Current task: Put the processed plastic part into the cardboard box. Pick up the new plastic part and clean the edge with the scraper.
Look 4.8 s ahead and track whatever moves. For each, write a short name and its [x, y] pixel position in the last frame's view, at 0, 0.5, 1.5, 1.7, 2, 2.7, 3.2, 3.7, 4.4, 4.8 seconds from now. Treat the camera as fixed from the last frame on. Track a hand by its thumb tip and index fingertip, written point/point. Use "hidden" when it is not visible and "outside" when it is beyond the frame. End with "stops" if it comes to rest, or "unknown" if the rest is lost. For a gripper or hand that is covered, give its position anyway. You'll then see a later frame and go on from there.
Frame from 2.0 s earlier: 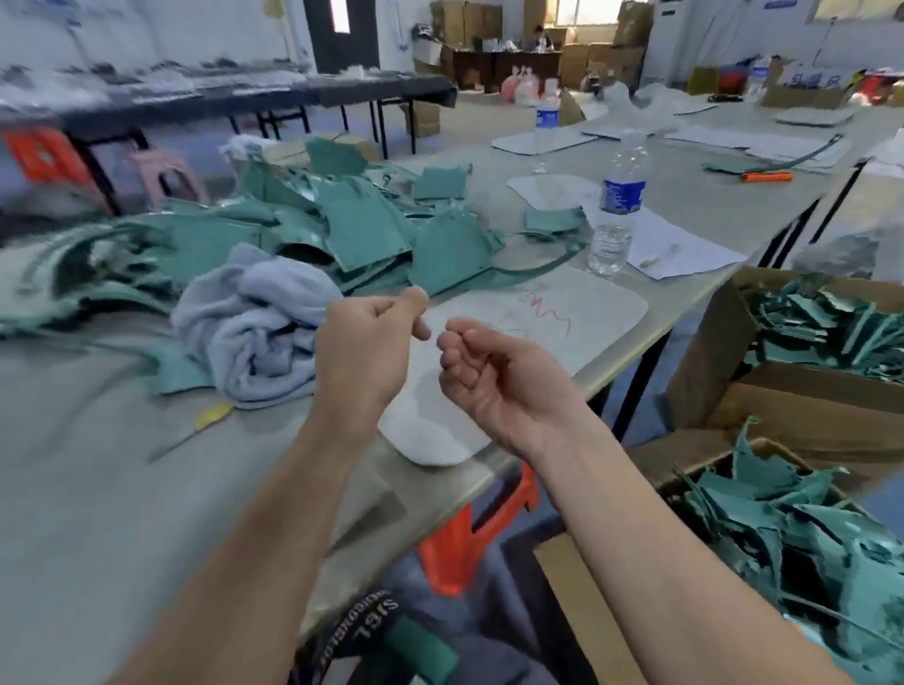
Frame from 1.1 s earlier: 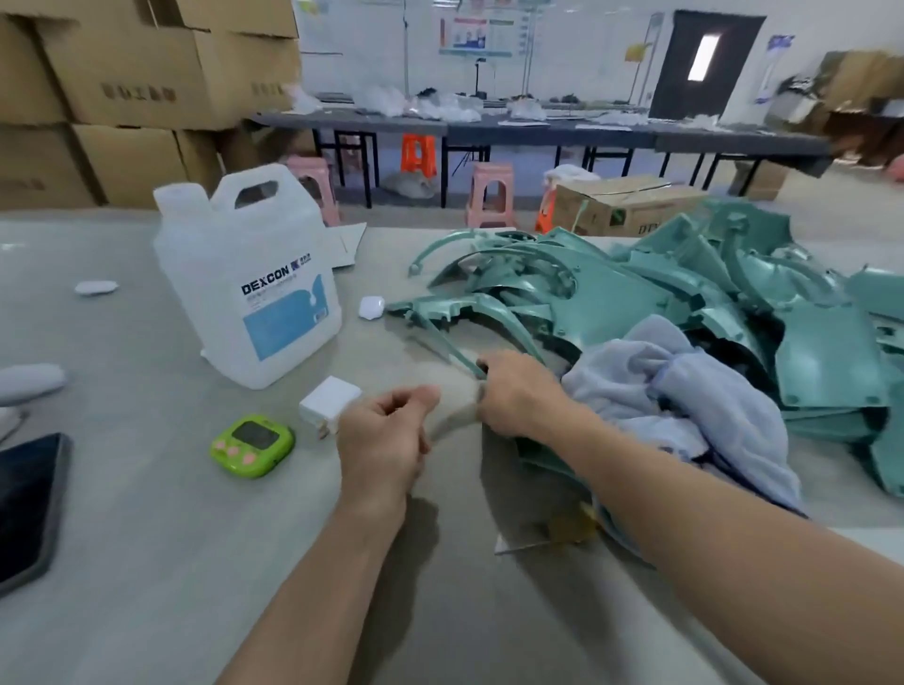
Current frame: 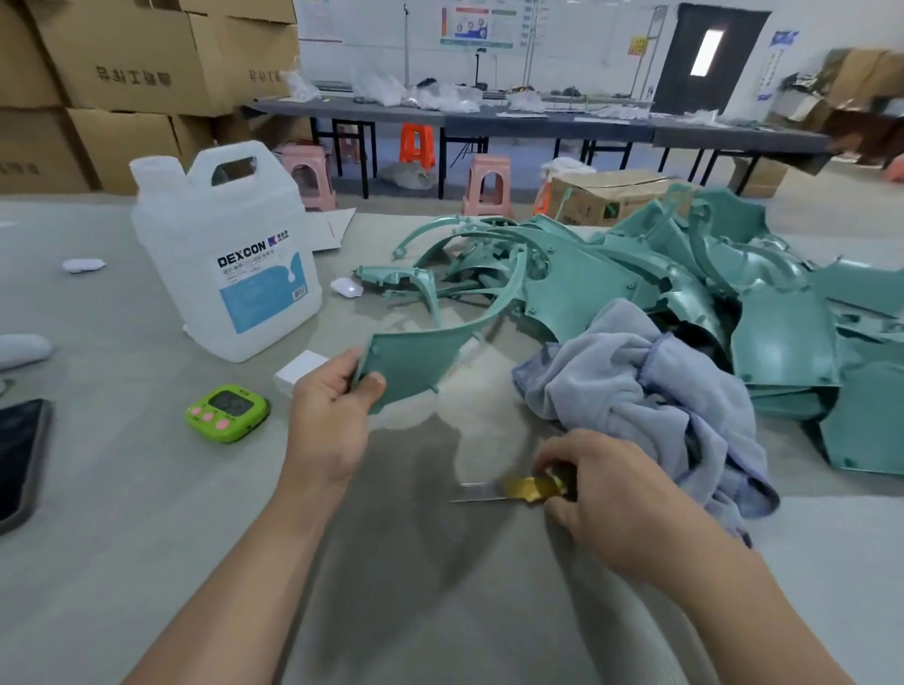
green plastic part: [417, 360] [451, 382] [451, 388] [446, 390] [434, 388] [435, 378] [442, 377] [464, 383] [460, 382] [427, 392]
yellow-handled scraper: [531, 487] [544, 400] [529, 402] [515, 409] [488, 417] [540, 393] [556, 383] [551, 372] [559, 385] [572, 379]
left hand: [380, 376]/[403, 344] [429, 402]/[439, 379] [427, 404]/[440, 386] [430, 404]/[438, 378] [425, 400]/[438, 387] [417, 391]/[428, 362] [421, 388]/[436, 380] [444, 395]/[454, 388] [433, 396]/[454, 375] [384, 418]/[380, 417]
right hand: [548, 493]/[538, 482] [536, 429]/[551, 430] [524, 417]/[525, 440] [513, 425]/[517, 445] [487, 442]/[500, 462] [535, 402]/[533, 425] [551, 396]/[547, 424] [543, 381]/[536, 407] [554, 387]/[546, 421] [571, 379]/[568, 422]

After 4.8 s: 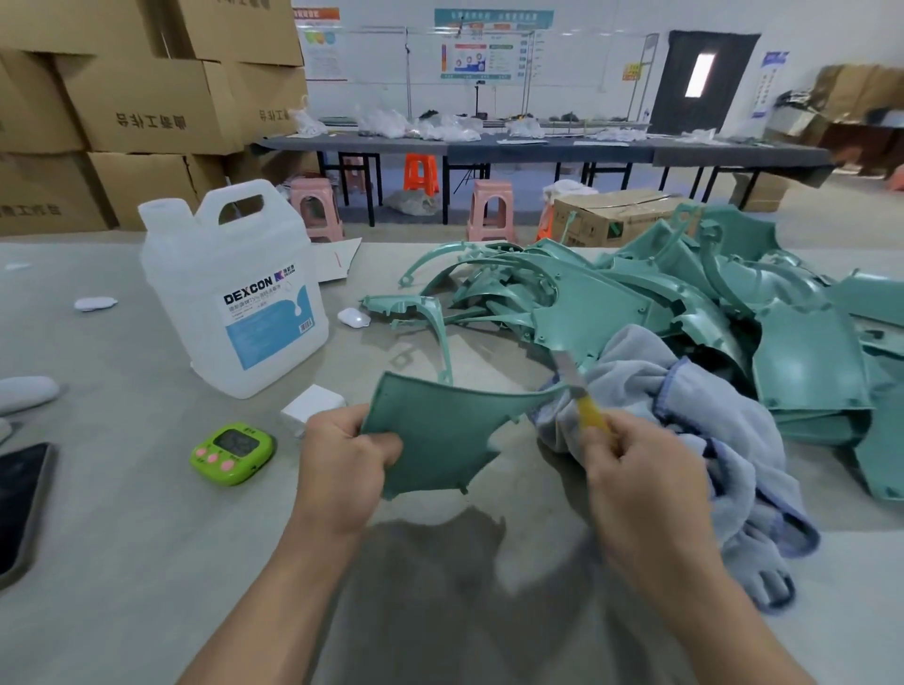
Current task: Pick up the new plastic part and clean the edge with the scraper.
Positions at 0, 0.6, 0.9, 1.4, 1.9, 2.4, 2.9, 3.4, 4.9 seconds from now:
green plastic part: [438, 431] [394, 441] [382, 441] [375, 442] [403, 429] [472, 460] [473, 582] hidden hidden
yellow-handled scraper: [589, 411] [612, 402] [634, 412] [657, 410] [644, 397] [649, 393] [573, 406] [576, 408] [596, 402]
left hand: [394, 457]/[389, 457] [341, 465]/[318, 438] [337, 462]/[310, 440] [332, 462]/[320, 434] [365, 468]/[402, 446] [421, 479]/[446, 416] [487, 441]/[485, 505] unknown
right hand: [587, 411]/[587, 457] [609, 417]/[600, 450] [631, 414]/[634, 466] [651, 421]/[635, 441] [630, 417]/[620, 444] [625, 403]/[599, 400] [556, 427]/[536, 431] [575, 423]/[562, 448] [602, 416]/[598, 455]

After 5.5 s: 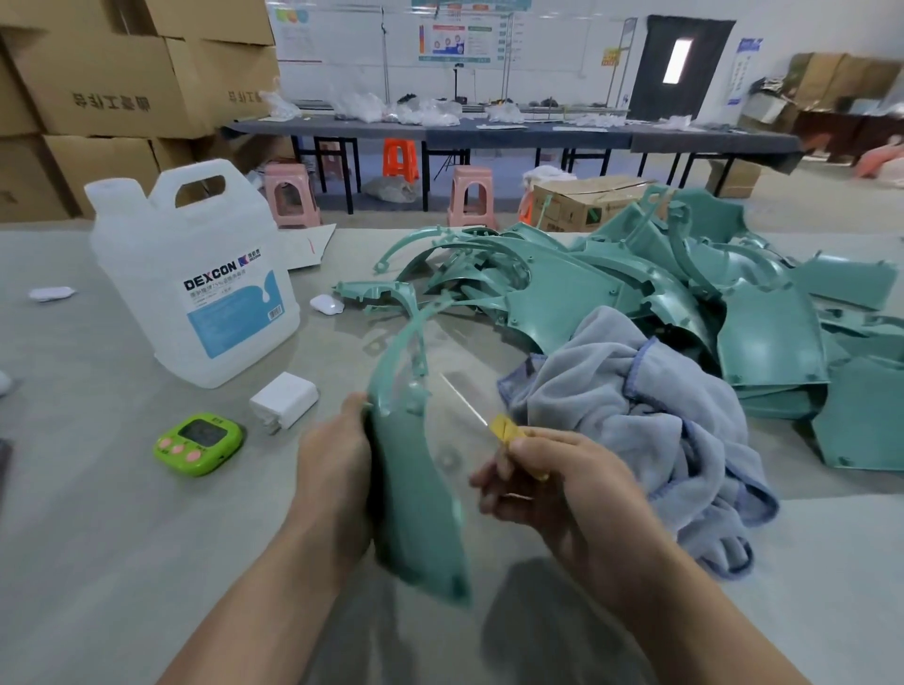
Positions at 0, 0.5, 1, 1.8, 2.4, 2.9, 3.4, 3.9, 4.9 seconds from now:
green plastic part: [412, 487] [445, 483] [425, 393] [434, 411] [437, 406] [424, 400] [421, 401] [412, 397] [412, 395]
yellow-handled scraper: [504, 429] [521, 402] [511, 407] [510, 436] [527, 390] [498, 425] [518, 418] [521, 409] [515, 409]
left hand: [366, 397]/[387, 425] [413, 423]/[416, 383] [406, 413]/[409, 394] [393, 448]/[400, 440] [409, 451]/[425, 441] [402, 441]/[418, 435] [397, 430]/[399, 439] [394, 424]/[371, 418] [388, 430]/[353, 418]
right hand: [499, 456]/[498, 476] [509, 423]/[483, 424] [507, 416]/[497, 442] [513, 448]/[509, 466] [528, 400]/[505, 424] [500, 435]/[496, 459] [519, 429]/[516, 457] [522, 424]/[510, 449] [512, 425]/[511, 451]

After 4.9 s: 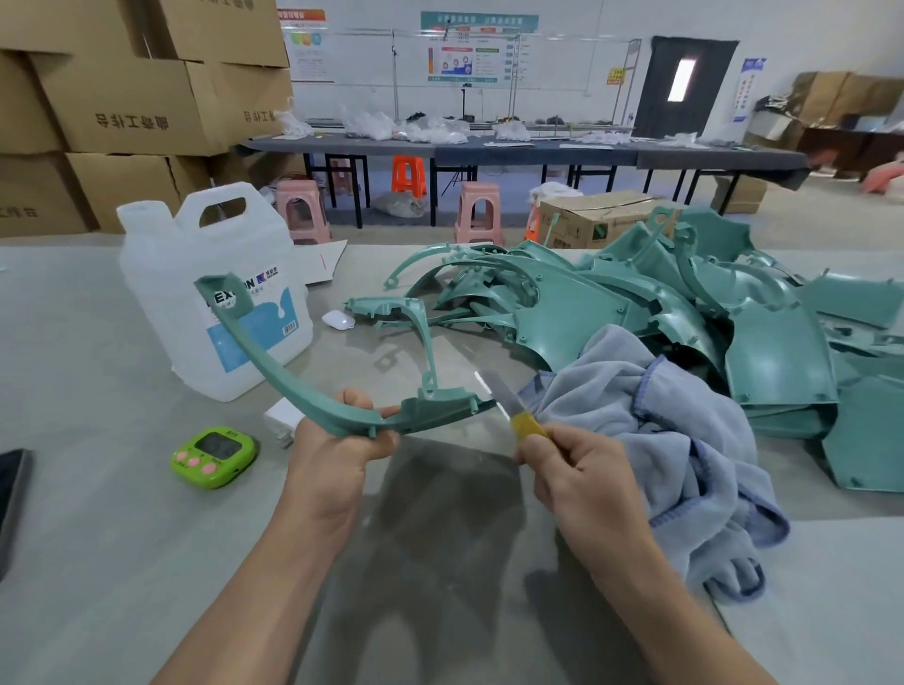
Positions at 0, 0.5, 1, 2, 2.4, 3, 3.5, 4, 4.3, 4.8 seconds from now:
green plastic part: [424, 411] [424, 415] [436, 400] [437, 405] [443, 401] [523, 435] [507, 440] [469, 412] [477, 412] [475, 418]
yellow-handled scraper: [524, 425] [552, 423] [553, 409] [565, 423] [578, 402] [632, 383] [588, 395] [535, 425] [564, 399] [553, 405]
left hand: [400, 444]/[367, 433] [403, 447]/[367, 433] [389, 422]/[386, 385] [391, 431]/[379, 399] [390, 425]/[389, 385] [395, 479]/[454, 509] [486, 457]/[482, 418] [441, 419]/[434, 423] [445, 427]/[435, 432] [444, 433]/[435, 442]
right hand: [522, 442]/[521, 467] [552, 431]/[550, 466] [555, 424]/[537, 446] [557, 431]/[547, 467] [567, 419]/[548, 447] [613, 396]/[601, 442] [576, 409]/[566, 451] [540, 433]/[547, 485] [564, 400]/[567, 458] [557, 407]/[570, 466]

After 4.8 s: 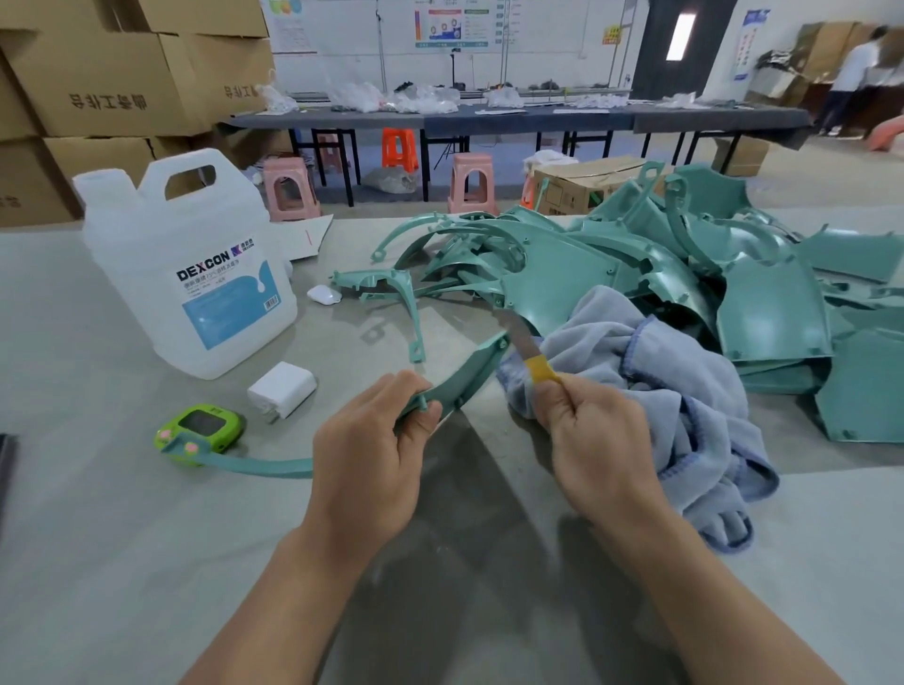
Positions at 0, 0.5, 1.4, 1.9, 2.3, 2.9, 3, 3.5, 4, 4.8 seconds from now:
green plastic part: [459, 384] [449, 383] [456, 370] [567, 332] [470, 385] [449, 365] [471, 354] [456, 352] [463, 317] [467, 329]
yellow-handled scraper: [540, 369] [523, 394] [563, 367] [664, 275] [518, 362] [534, 365] [484, 404] [444, 425] [458, 385] [442, 394]
left hand: [428, 400]/[418, 410] [420, 400]/[416, 409] [420, 388]/[415, 388] [467, 402]/[467, 336] [453, 408]/[462, 365] [420, 384]/[434, 362] [425, 386]/[440, 370] [424, 372]/[435, 359] [404, 389]/[426, 338] [411, 397]/[444, 348]
right hand: [544, 371]/[559, 429] [533, 395]/[554, 452] [555, 381]/[546, 428] [640, 288]/[602, 321] [508, 384]/[504, 423] [536, 371]/[528, 416] [488, 406]/[509, 444] [451, 432]/[488, 470] [463, 398]/[491, 454] [453, 395]/[493, 436]

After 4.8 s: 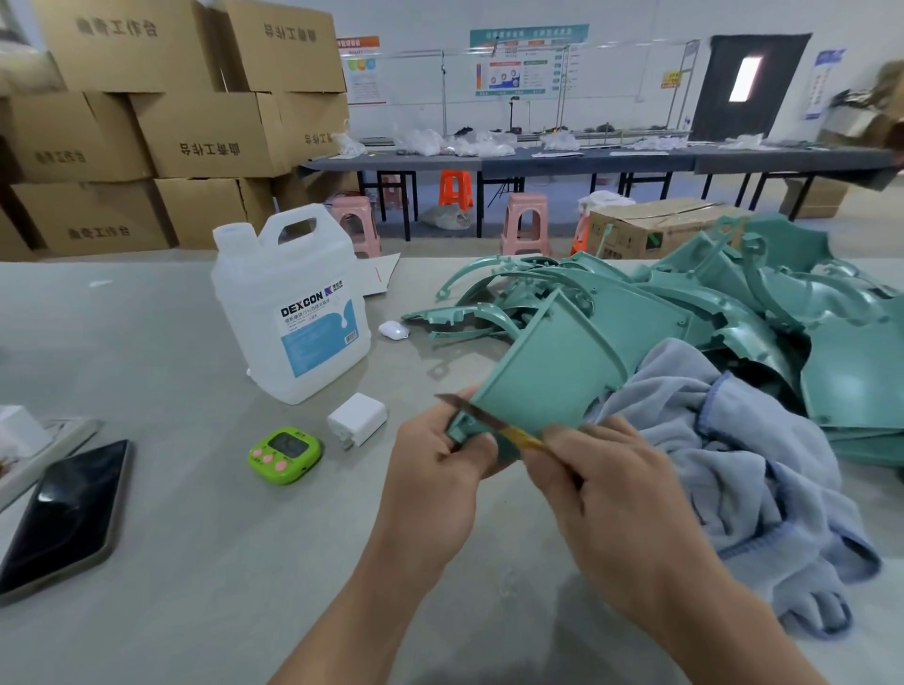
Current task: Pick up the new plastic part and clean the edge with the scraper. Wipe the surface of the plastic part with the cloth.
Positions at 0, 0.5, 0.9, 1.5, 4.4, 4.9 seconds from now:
green plastic part: [544, 379] [515, 405] [486, 408] [430, 407] [481, 406] [415, 437]
yellow-handled scraper: [520, 439] [596, 374] [648, 396] [625, 405] hidden hidden
blue-grey cloth: [734, 459] [734, 459] [734, 459] [734, 459] hidden [482, 541]
left hand: [487, 438]/[522, 396] [463, 450]/[500, 397] [433, 470]/[457, 420] [382, 487]/[394, 431] [447, 401]/[478, 412] [400, 391]/[470, 404]
right hand: [530, 441]/[569, 485] [598, 380]/[620, 441] [640, 407]/[642, 468] [615, 420]/[603, 466] unknown

